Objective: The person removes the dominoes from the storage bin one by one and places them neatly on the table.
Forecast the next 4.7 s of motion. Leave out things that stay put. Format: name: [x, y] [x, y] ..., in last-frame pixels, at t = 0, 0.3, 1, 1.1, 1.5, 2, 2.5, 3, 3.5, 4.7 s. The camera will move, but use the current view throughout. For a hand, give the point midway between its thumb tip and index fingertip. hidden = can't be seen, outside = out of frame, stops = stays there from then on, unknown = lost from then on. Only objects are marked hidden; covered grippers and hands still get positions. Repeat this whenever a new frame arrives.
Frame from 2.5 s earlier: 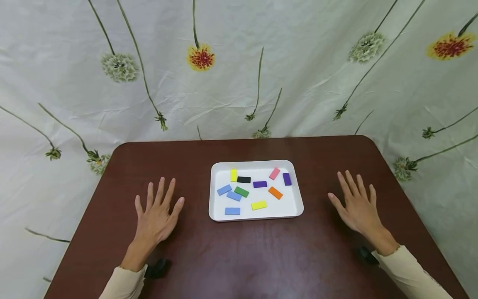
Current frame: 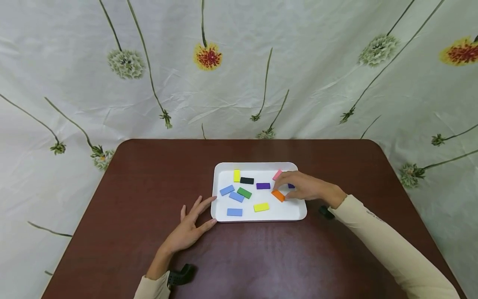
orange domino: [278, 195] [279, 196] [279, 196] [280, 197] [279, 196] [286, 188] [300, 177] [311, 175] [314, 176] [315, 177]
right hand: [269, 195] [269, 198] [268, 199] [268, 199] [268, 198] [275, 190] [289, 180] [300, 176] [303, 177] [304, 178]

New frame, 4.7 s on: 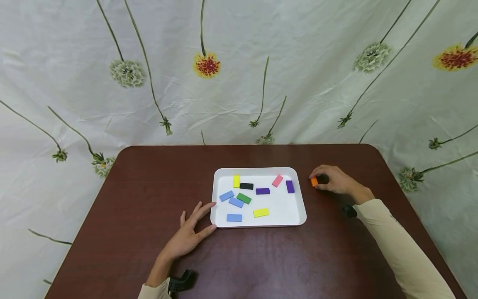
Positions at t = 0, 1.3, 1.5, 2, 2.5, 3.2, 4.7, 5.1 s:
right hand: [303, 183] [295, 177] [291, 177] [285, 180] [280, 183] [277, 188] stops

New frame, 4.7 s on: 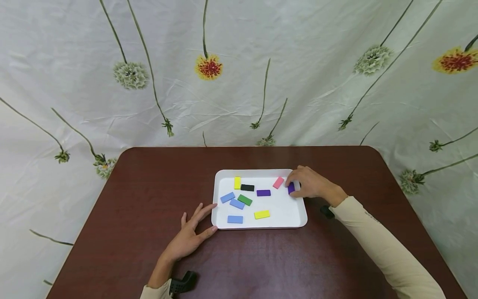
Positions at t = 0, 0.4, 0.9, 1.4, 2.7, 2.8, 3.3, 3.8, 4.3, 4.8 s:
purple domino: [291, 188] [291, 188] [293, 183] [298, 178] [321, 180] stops
right hand: [278, 192] [278, 191] [281, 186] [286, 180] [310, 182] stops

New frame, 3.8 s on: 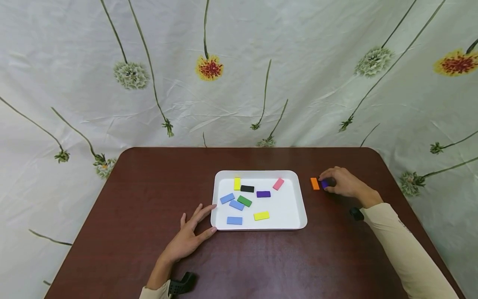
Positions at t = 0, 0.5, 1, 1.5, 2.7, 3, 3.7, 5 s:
pink domino: [279, 184] [279, 184] [279, 184] [279, 184] [279, 184] [278, 183] [279, 184] [296, 177]
right hand: [312, 185] [312, 185] [311, 182] [304, 178] [274, 183] [271, 184] [270, 187] [287, 179]

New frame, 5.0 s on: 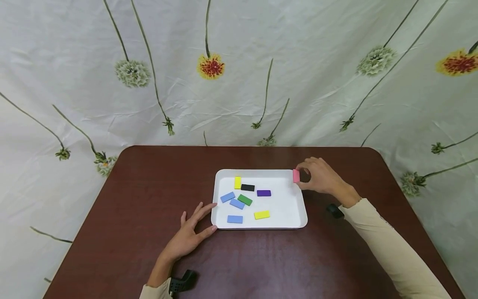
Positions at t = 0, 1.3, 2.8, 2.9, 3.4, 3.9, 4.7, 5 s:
pink domino: [297, 176] [331, 178] [334, 182] stops
right hand: [288, 178] [323, 180] [324, 183] [324, 183] [324, 183] [324, 183] [314, 178] [301, 177]

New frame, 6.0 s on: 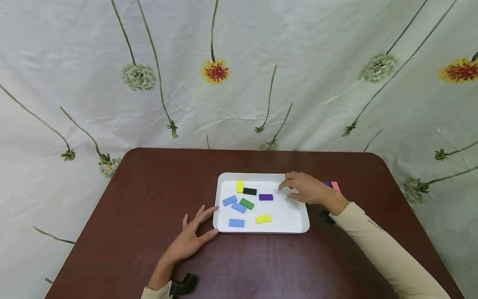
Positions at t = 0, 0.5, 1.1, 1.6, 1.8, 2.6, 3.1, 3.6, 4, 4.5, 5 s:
purple domino: [266, 197] [266, 197] [266, 197] [266, 197] [266, 197] [277, 181] [296, 176] [317, 179] [329, 181] [342, 184] [345, 187]
right hand: [274, 194] [264, 195] [257, 195] [256, 197] [255, 197] [266, 182] [285, 178] [306, 179] [320, 180] [331, 184] [333, 186]

